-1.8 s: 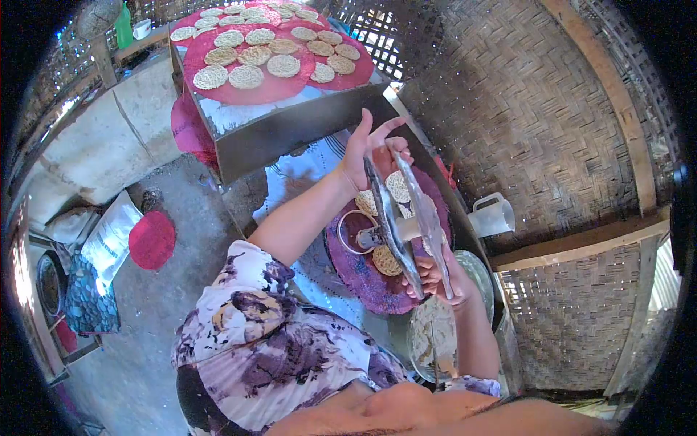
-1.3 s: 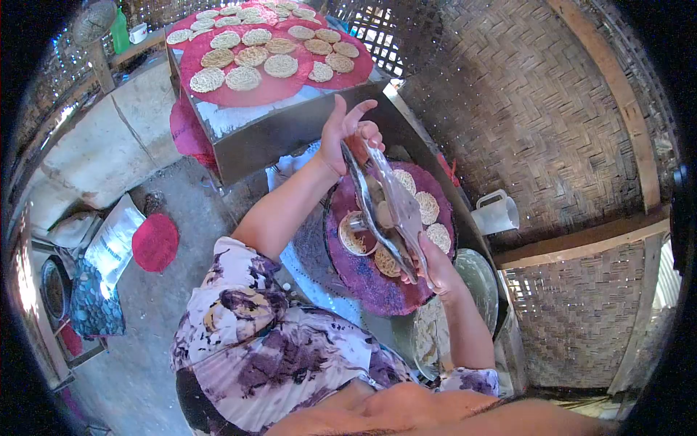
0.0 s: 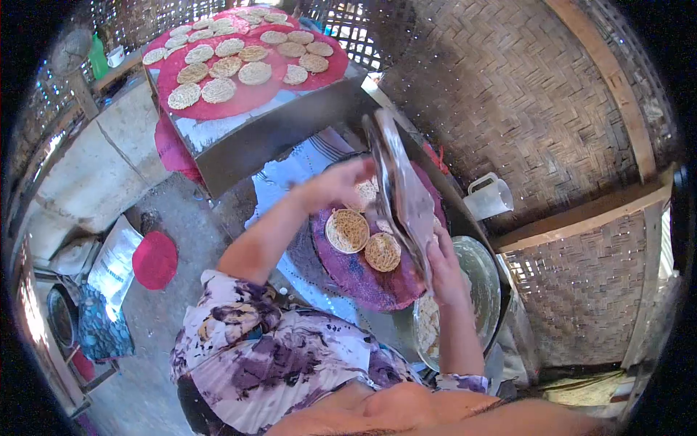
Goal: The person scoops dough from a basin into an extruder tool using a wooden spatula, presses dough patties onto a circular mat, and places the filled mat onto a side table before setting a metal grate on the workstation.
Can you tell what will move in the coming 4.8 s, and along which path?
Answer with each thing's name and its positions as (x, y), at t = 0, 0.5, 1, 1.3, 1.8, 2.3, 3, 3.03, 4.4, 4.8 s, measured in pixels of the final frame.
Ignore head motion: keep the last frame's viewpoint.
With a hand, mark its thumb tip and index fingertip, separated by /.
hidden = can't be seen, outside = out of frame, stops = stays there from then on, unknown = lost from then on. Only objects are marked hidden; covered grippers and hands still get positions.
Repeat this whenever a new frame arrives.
metal dough extruder barrel with handles: (389, 202) (291, 206) (280, 212) (275, 209) (285, 208) (295, 218) (399, 248) (415, 253) (409, 262) (418, 257)
wooden extruder plunger with handles: (409, 202) (267, 194) (255, 201) (251, 196) (263, 197) (272, 206) (421, 253) (433, 260) (425, 264) (434, 263)
white ring mold: (347, 230) (348, 231) (380, 229) (427, 262) (419, 260) (395, 272) stops
left hand: (364, 165)/(384, 169) (309, 195)/(298, 183) (295, 201)/(284, 182) (292, 197)/(282, 180) (304, 208)/(298, 195) (312, 211)/(307, 205) (415, 247)/(414, 227) (418, 254)/(420, 233) (414, 154)/(437, 179) (433, 203)/(435, 220)
right hand: (430, 239)/(416, 235) (372, 224)/(379, 226) (403, 225)/(407, 227) (444, 264)/(447, 267) (440, 261)/(442, 267) (439, 270)/(436, 270) (435, 329)/(407, 315) (438, 326)/(407, 313) (434, 292)/(419, 302) (443, 301)/(428, 306)

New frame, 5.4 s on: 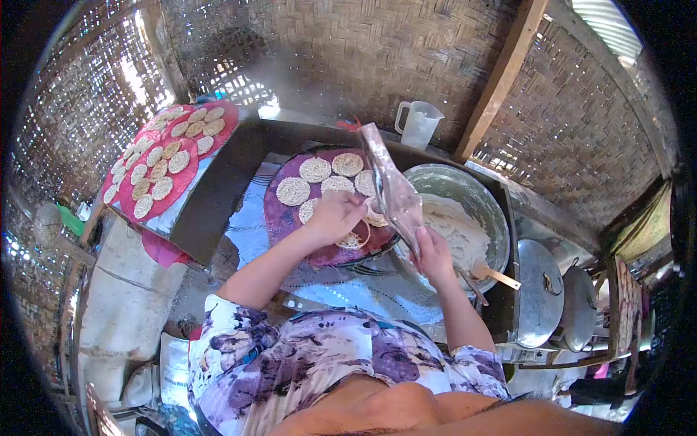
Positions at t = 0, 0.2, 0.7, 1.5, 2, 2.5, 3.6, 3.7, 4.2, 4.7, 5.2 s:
metal dough extruder barrel with handles: (381, 198) (383, 206) (439, 252) (361, 178) (261, 182) (232, 195) (428, 237) (434, 238) (419, 216) (432, 236) (413, 206)
wooden extruder plunger with handles: (399, 196) (400, 204) (462, 283) (441, 191) (326, 209) (299, 207) hidden hidden (409, 263) (415, 273) (406, 256)
long narrow dough spatula: (470, 283) (470, 283) (463, 270) (454, 254) (460, 248) (435, 238) (502, 251) (514, 236) (498, 236) (492, 233) (519, 223)
left hand: (363, 210)/(357, 216) (393, 219)/(385, 203) (426, 255)/(427, 242) (388, 192)/(389, 175) (263, 206)/(272, 188) (242, 207)/(247, 191) (446, 236)/(449, 213) (450, 240)/(455, 214) (429, 219)/(432, 210) (444, 234)/(444, 212) (424, 209)/(429, 203)
right hand: (419, 228)/(408, 238) (417, 237)/(405, 250) (453, 267)/(468, 258) (459, 254)/(465, 241) (472, 259)/(471, 255) (442, 246)/(442, 247) (520, 262)/(510, 248) (533, 250)/(527, 233) (525, 257)/(522, 240) (506, 246)/(501, 232) (531, 239)/(536, 227)

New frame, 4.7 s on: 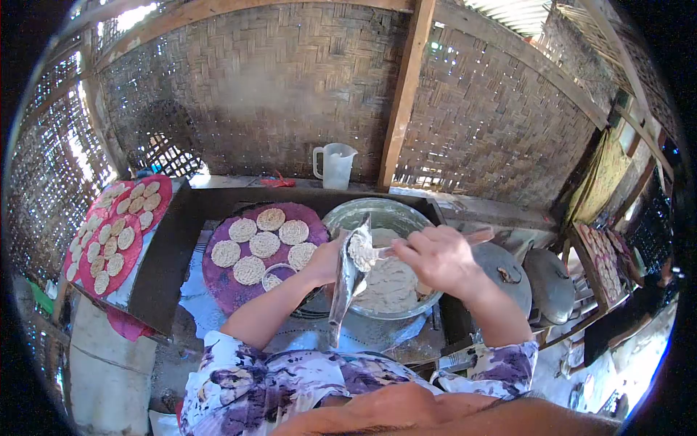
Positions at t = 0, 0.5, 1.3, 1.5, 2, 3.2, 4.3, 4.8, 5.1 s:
metal dough extruder barrel with handles: (351, 267) (331, 244) (355, 254) (342, 234) (338, 234) (268, 266) (261, 248) (260, 253) (252, 259)
wooden extruder plunger with handles: (343, 305) (335, 291) (366, 286) (352, 284) (346, 284) (340, 266) (284, 228) (278, 227) (265, 238)
long narrow dough spatula: (403, 250) (429, 232) (405, 252) (390, 274) (394, 281) hidden hidden (300, 278) (300, 278)
left hand: (360, 263)/(358, 243) (341, 245)/(346, 238) (361, 238)/(365, 228) (337, 219)/(353, 218) (335, 221)/(348, 222) (291, 281)/(286, 228) (272, 276)/(266, 233) (209, 195)/(233, 187) (199, 211)/(214, 215)
right hand: (411, 258)/(400, 247) (439, 243)/(441, 230) (410, 262)/(420, 257) (395, 284)/(403, 277) (395, 290)/(403, 284) (375, 258)/(324, 253) (303, 263)/(291, 265) (311, 239)/(307, 264) (293, 250)/(296, 270)

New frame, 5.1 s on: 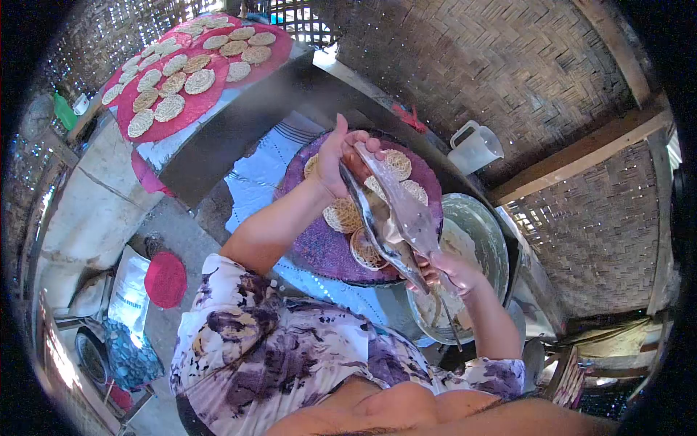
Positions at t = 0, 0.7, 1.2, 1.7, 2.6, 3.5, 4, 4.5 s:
metal dough extruder barrel with handles: (377, 227) (387, 245) (384, 238) (371, 197) (256, 212) (247, 212) (246, 213) (244, 217)
wooden extruder plunger with handles: (409, 216) (414, 239) (410, 233) (403, 200) (224, 199) (217, 203) (216, 206) (212, 209)
white ring mold: (369, 250) (369, 250) (369, 250) (369, 250) (369, 250) (369, 250) (373, 247) (340, 252)
left hand: (336, 115)/(360, 139) (353, 140)/(369, 168) (352, 133)/(366, 166) (390, 216)/(392, 187) (250, 191)/(273, 177) (251, 189)/(270, 176) (242, 194)/(259, 179) (237, 200)/(255, 186)
right hand: (434, 255)/(407, 261) (434, 282)/(423, 288) (423, 280)/(419, 283) (420, 266)/(426, 215) (378, 264)/(384, 223) (406, 256)/(410, 253) (397, 250)/(401, 252) (369, 249)/(373, 249)

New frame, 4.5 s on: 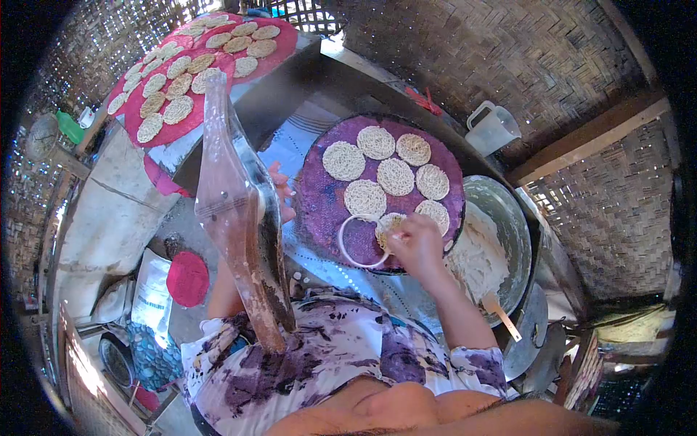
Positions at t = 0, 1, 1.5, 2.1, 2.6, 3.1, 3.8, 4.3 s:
metal dough extruder barrel with handles: (265, 213) (260, 213) (261, 210) (283, 209) (377, 216) (367, 235) (371, 232) (372, 193)
wooden extruder plunger with handles: (231, 207) (231, 208) (231, 205) (254, 201) (413, 207) (391, 221) (391, 222) (395, 189)
left hand: (256, 196)/(273, 180) (258, 197)/(272, 182) (253, 199)/(266, 184) (267, 191)/(276, 178) (331, 128)/(380, 119) (291, 133)/(339, 126) (300, 137)/(331, 145) (332, 133)/(357, 121)
right hand: (393, 237)/(398, 236) (453, 184)/(456, 181) (452, 157)/(457, 156) (445, 149)/(458, 136) (447, 236)/(406, 256) (426, 235)/(410, 263) (421, 245)/(424, 262) (421, 231)/(411, 242)

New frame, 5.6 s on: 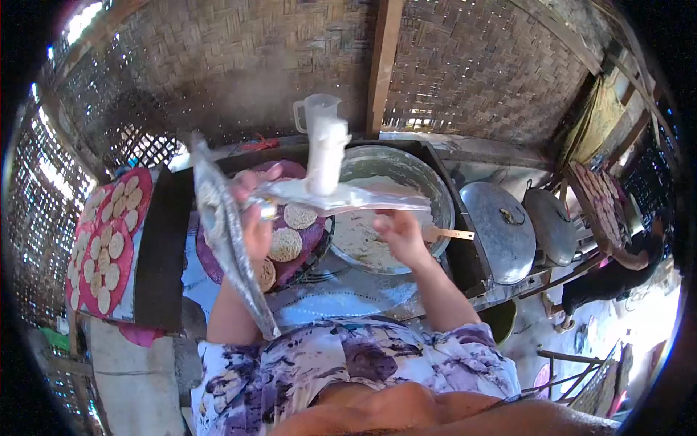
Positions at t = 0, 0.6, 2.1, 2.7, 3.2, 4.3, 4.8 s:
metal dough extruder barrel with handles: (223, 223) (176, 272) (271, 260) (250, 272) (241, 277) (214, 285) (234, 276)
wooden extruder plunger with handles: (325, 194) (257, 258) (263, 324) (255, 333) (249, 335) (248, 302) (264, 300)
long narrow dough spatula: hidden (434, 210) (367, 235) (304, 269) (292, 265) (291, 244) (284, 258)
left hand: (260, 210)/(249, 190) (202, 277)/(190, 257) (279, 270)/(269, 235) (261, 274)/(251, 248) (248, 280)/(235, 256) (229, 286)/(219, 254) (248, 276)/(238, 248)
right hand: (371, 224)/(377, 201) (443, 215)/(446, 215) (386, 246)/(365, 246) (297, 273)/(266, 276) (330, 257)/(309, 248) (326, 243)/(316, 223) (279, 269)/(265, 266)

